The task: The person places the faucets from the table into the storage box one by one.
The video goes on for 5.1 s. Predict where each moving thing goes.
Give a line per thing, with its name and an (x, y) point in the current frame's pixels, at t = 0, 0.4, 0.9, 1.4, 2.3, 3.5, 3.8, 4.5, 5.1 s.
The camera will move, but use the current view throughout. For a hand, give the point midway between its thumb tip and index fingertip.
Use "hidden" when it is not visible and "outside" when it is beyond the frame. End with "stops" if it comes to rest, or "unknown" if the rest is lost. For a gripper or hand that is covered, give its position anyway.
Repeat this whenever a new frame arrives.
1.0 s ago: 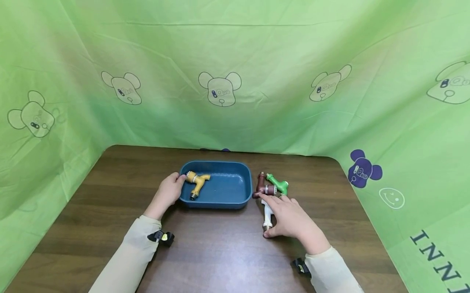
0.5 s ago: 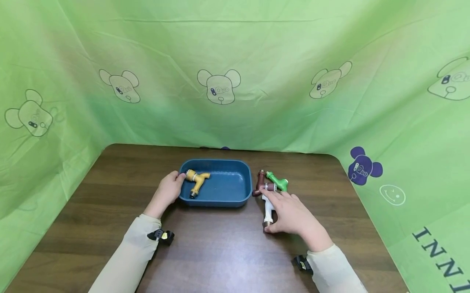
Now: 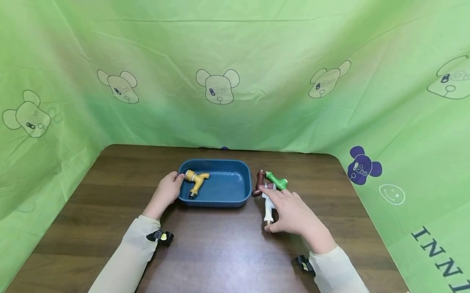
white faucet: (270, 207) (270, 203) (267, 198) (262, 190) (247, 181) (229, 173) (225, 172) (216, 171) (213, 174)
right hand: (275, 208) (275, 205) (272, 199) (267, 192) (252, 183) (233, 175) (229, 174) (221, 173) (218, 175)

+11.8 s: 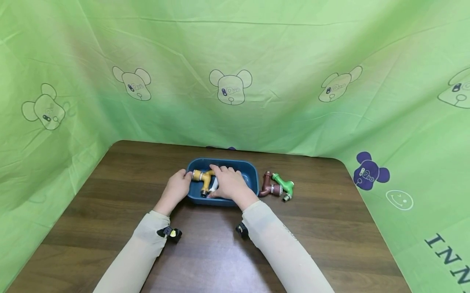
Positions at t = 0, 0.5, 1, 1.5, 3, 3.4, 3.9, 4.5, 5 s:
right hand: (221, 180) (221, 180) (223, 179) (224, 178) (242, 180) (250, 181) (266, 184) (282, 186) (291, 186)

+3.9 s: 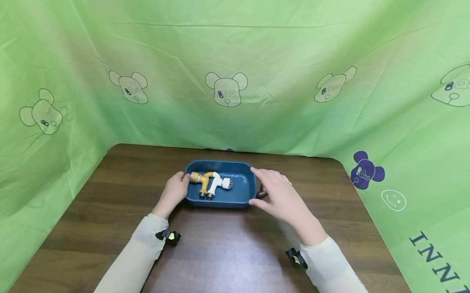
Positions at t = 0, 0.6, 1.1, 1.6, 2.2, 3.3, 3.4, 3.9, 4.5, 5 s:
right hand: (263, 185) (278, 186) (288, 186) (294, 188) (294, 187) (292, 180) (292, 180) (288, 183) (288, 187) (286, 187)

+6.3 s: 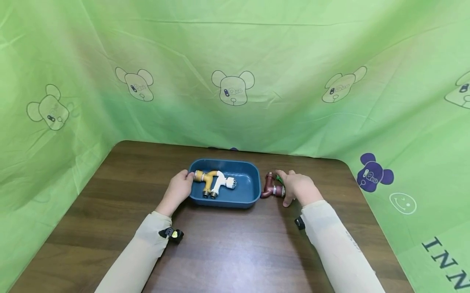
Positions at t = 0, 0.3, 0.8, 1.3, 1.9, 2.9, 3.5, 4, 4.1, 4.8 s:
green faucet: (282, 181) (283, 182) (288, 181) (291, 182) (287, 181) (275, 179) (264, 174) (255, 172) (254, 172) (246, 170)
right hand: (292, 187) (294, 188) (298, 187) (301, 187) (296, 187) (282, 182) (271, 177) (264, 175) (262, 175) (255, 174)

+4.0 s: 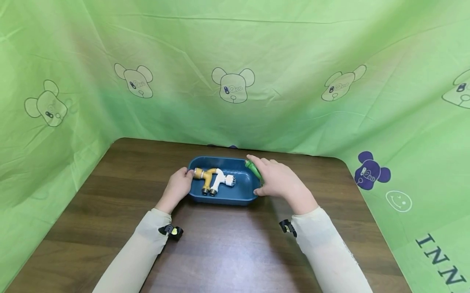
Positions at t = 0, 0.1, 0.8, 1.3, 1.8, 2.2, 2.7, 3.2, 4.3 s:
green faucet: (255, 170) (253, 170) (246, 168) (241, 167) (237, 168) (235, 168) (234, 170) stops
right hand: (263, 173) (262, 173) (255, 172) (250, 172) (247, 172) (246, 173) (245, 175) stops

